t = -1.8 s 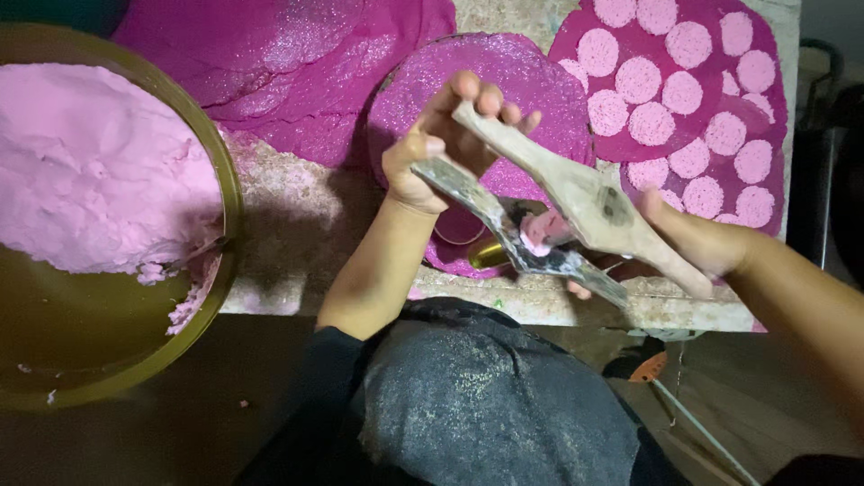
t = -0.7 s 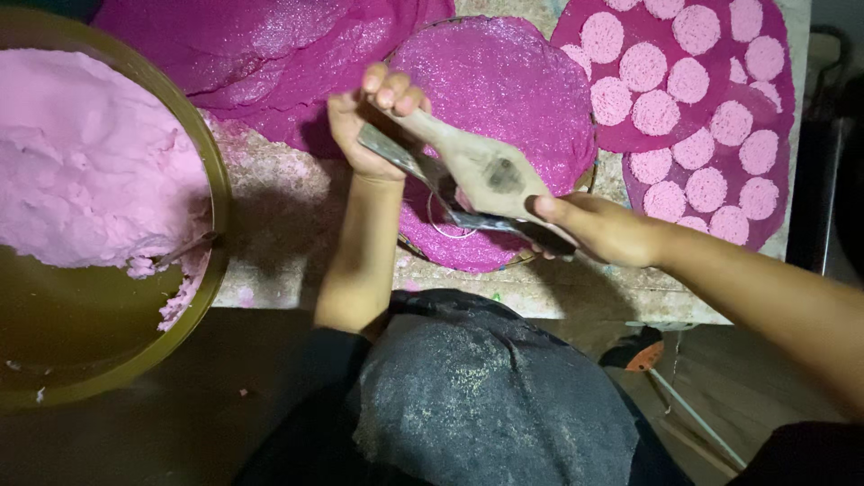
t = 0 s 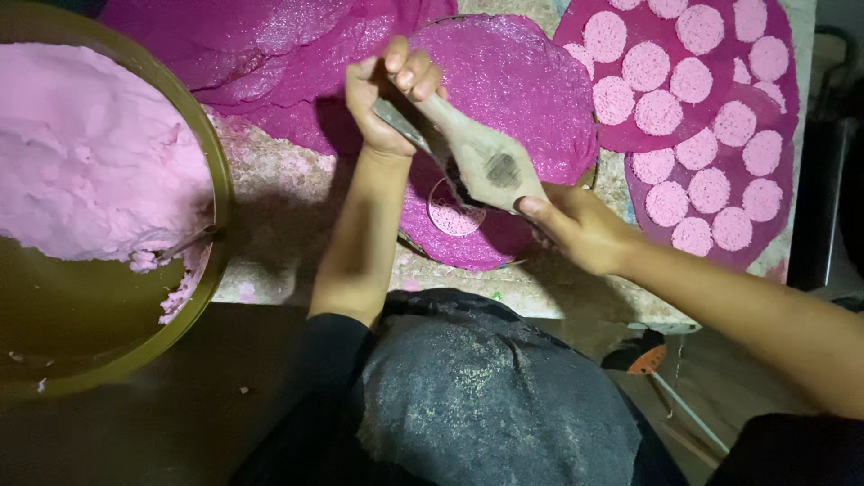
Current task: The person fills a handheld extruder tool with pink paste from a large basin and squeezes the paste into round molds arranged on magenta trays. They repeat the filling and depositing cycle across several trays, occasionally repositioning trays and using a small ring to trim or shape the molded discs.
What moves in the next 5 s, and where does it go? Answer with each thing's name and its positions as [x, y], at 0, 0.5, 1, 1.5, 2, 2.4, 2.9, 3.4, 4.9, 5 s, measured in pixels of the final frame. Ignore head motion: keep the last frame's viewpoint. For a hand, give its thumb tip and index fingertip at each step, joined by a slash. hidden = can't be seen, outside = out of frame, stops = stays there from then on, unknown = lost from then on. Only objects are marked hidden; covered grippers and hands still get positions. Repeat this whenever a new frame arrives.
wooden hand extruder with brass nozzle: [479, 169] [490, 171] [473, 172] [603, 185] [606, 189] [479, 182] [410, 130] [428, 112] [479, 82] [502, 80]
small white ring mold: [456, 207] [456, 207] [456, 207] [459, 212] [420, 152] [413, 161] stops
left hand: [370, 50]/[390, 63] [376, 72]/[402, 79] [353, 58]/[387, 77] [449, 247]/[466, 167] [430, 192]/[420, 96] [320, 67]/[424, 45] [230, 45]/[290, 64] [260, 16]/[319, 45] [389, 157]/[394, 108] [391, 163]/[399, 102]
right hand: [528, 197]/[532, 223] [535, 199]/[547, 234] [519, 213]/[507, 191] [634, 277]/[584, 213] [637, 277]/[582, 229] [536, 211]/[526, 245] [456, 144]/[477, 173] [473, 132]/[496, 135] [517, 105]/[510, 143] [543, 114]/[518, 145]

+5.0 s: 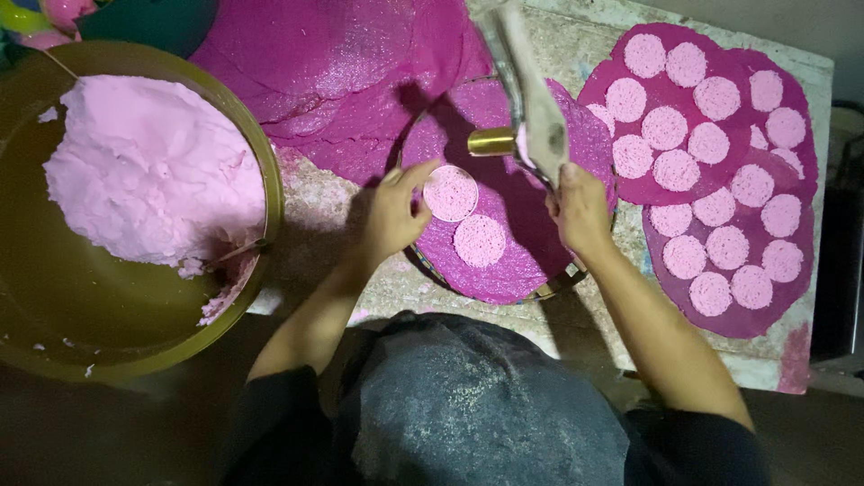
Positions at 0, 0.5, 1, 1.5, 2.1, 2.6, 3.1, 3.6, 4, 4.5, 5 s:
wooden hand extruder with brass nozzle: [533, 132] [605, 158] [491, 245] [358, 383] [86, 214] outside outside outside outside [89, 223] [96, 213]
small white ring mold: [450, 193] [452, 191] [460, 97] stops
thin flat paste spatula: [238, 252] [238, 252] [238, 252] [238, 252] [238, 252] [214, 200] [186, 137] [167, 206] [150, 266] [101, 252] [26, 232]
left hand: [428, 197]/[441, 145] [450, 226]/[449, 141] [485, 258]/[509, 212] [334, 359]/[355, 329] [158, 241]/[195, 244] [38, 238]/[9, 231] [53, 242]/[36, 239] [35, 247]/outside [27, 241]/outside [121, 215]/[90, 179] [134, 230]/[62, 175]
right hand: [569, 164]/[545, 189] [627, 207]/[586, 224] [536, 314]/[564, 270] [425, 406]/[445, 354] [104, 103]/[8, 72] [216, 204]/[203, 190] [188, 189]/[201, 175] [266, 225]/[269, 219] [234, 252]/[192, 249] [134, 208]/[127, 191] [93, 234]/[74, 220]

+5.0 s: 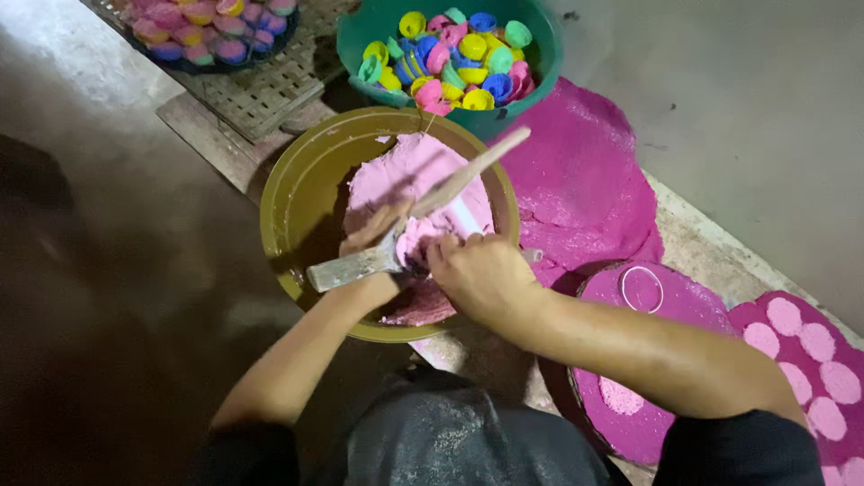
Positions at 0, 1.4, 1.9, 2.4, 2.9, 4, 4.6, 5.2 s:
wooden hand extruder with brass nozzle: [405, 236] [397, 227] [393, 227] [406, 237] [361, 190] [584, 342] [662, 440] outside
round woven tray with magenta liner: [652, 362] [652, 362] [652, 362] [652, 362] [652, 362] [652, 362] [652, 362] [639, 380]
thin flat paste spatula: [486, 254] [451, 202] [477, 241] [482, 256] [412, 258] hidden [444, 317] [444, 317]
left hand: [413, 258]/[410, 207] [405, 233]/[400, 187] [404, 247]/[407, 203] [416, 252]/[415, 196] [384, 207]/[362, 160] [531, 387]/[557, 357] [659, 468]/[672, 463] [607, 310]/[616, 289]
right hand: [451, 260]/[445, 246] [551, 237]/[537, 214] [493, 257]/[484, 247] [447, 258]/[447, 249] [443, 282]/[429, 252] [686, 329]/[615, 263] outside/[805, 452] outside

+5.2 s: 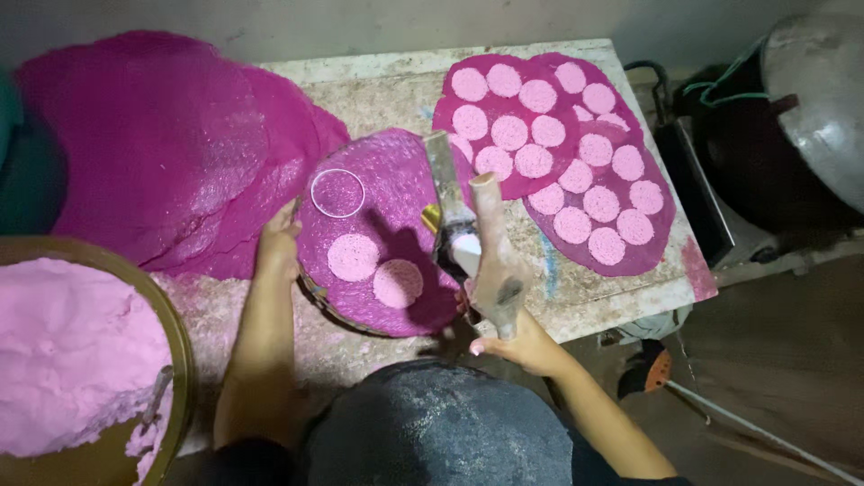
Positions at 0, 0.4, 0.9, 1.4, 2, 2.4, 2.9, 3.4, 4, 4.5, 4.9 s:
wooden hand extruder with brass nozzle: [475, 250] [478, 234] [449, 229] [374, 253] [352, 227] [338, 232] [320, 226] [327, 214] [352, 206] [448, 172] [432, 176]
small white ring mold: [337, 193] [337, 193] [337, 193] [337, 193] [337, 193] [337, 193] [337, 193] [337, 193] [337, 193] [335, 240] [326, 211]
round woven tray with magenta liner: [389, 232] [378, 222] [384, 215] [373, 207] stops
left hand: [305, 214]/[301, 188] [337, 295]/[304, 262] [362, 291]/[364, 276] [244, 222]/[273, 171] [229, 201]/[235, 183] [226, 208]/[234, 194] [194, 183]/[208, 180] [212, 179]/[230, 174] [303, 240]/[281, 200] [348, 264]/[304, 196] [329, 209]/[295, 171]
right hand: [475, 350]/[479, 286] [484, 318]/[482, 281] [455, 314]/[439, 265] [445, 261]/[438, 291] [403, 216]/[431, 246] [373, 226]/[419, 271] [359, 233]/[376, 247] [372, 220]/[403, 250] [406, 222]/[387, 223] [492, 209]/[449, 199] [476, 211]/[443, 206]

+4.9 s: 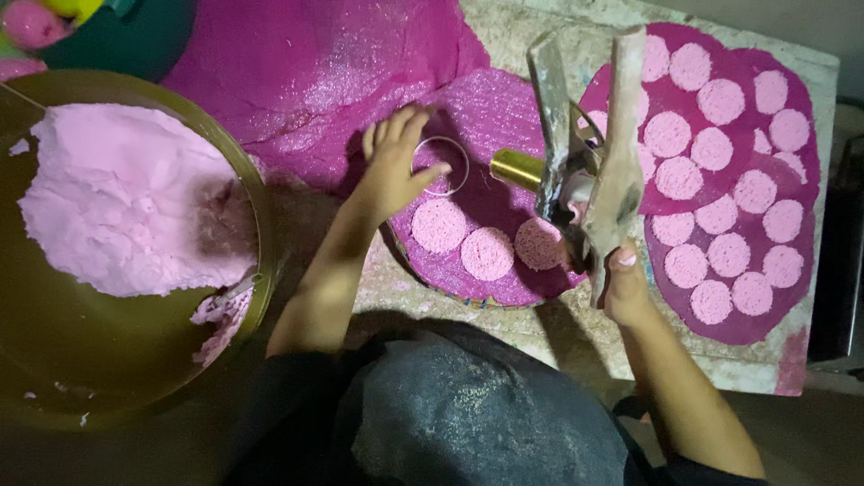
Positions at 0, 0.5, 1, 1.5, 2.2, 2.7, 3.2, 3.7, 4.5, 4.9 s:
wooden hand extruder with brass nozzle: [587, 186] [601, 199] [629, 225] [644, 227] [643, 225] [610, 222] [494, 242] [440, 203] [436, 196] [454, 184]
small white ring mold: [440, 166] [438, 168] [438, 168] [444, 158] [440, 227] stops
round woven tray with magenta liner: [493, 186] [493, 186] [493, 186] [493, 186] [493, 186] [499, 209] [499, 200] stops
left hand: [446, 168]/[428, 113] [438, 257]/[435, 253] [426, 203]/[443, 194] [457, 181]/[470, 167] [397, 163]/[401, 172] [418, 196]/[418, 177] [362, 159]/[442, 130] [304, 127]/[343, 146] [316, 118]/[349, 139] [340, 102]/[368, 124]
right hand: [630, 258]/[577, 218] [642, 270]/[583, 224] [665, 300]/[609, 250] [675, 308]/[625, 248] [673, 307]/[624, 247] [642, 291]/[595, 251] [549, 271]/[527, 268] [481, 222]/[494, 230] [482, 218]/[492, 227] [498, 205]/[508, 207]

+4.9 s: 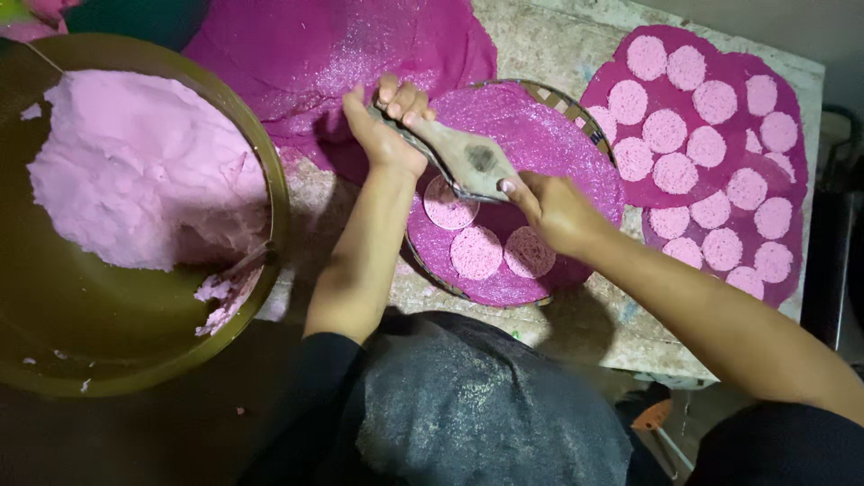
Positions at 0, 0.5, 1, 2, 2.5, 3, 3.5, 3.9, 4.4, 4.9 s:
wooden hand extruder with brass nozzle: [466, 162] [472, 168] [605, 175] [437, 414] [156, 333] [56, 276] [24, 290] [40, 268] [6, 225] [27, 268]
small white ring mold: [451, 203] [451, 203] [455, 198] [460, 100] stops
thin flat paste spatula: [247, 262] [247, 262] [247, 262] [247, 262] [247, 262] [201, 220] [129, 154] [53, 170] [132, 192] [121, 114]
left hand: [359, 77]/[385, 99] [366, 86]/[410, 88] [450, 232]/[459, 156] [424, 403]/[442, 367] [142, 366]/[173, 341] [90, 307]/[106, 292] [55, 340]/[41, 307] [79, 319]/[79, 295] [59, 262]/[72, 246] [70, 278]/outside
right hand: [508, 183]/[516, 189] [517, 201]/[514, 206] [628, 239]/[586, 229] [505, 433]/[511, 368] [335, 213]/[314, 220] [235, 231]/[233, 219] [189, 147]/[129, 129] [167, 160]/[28, 152] [186, 190]/[115, 173] [170, 111]/[92, 90]

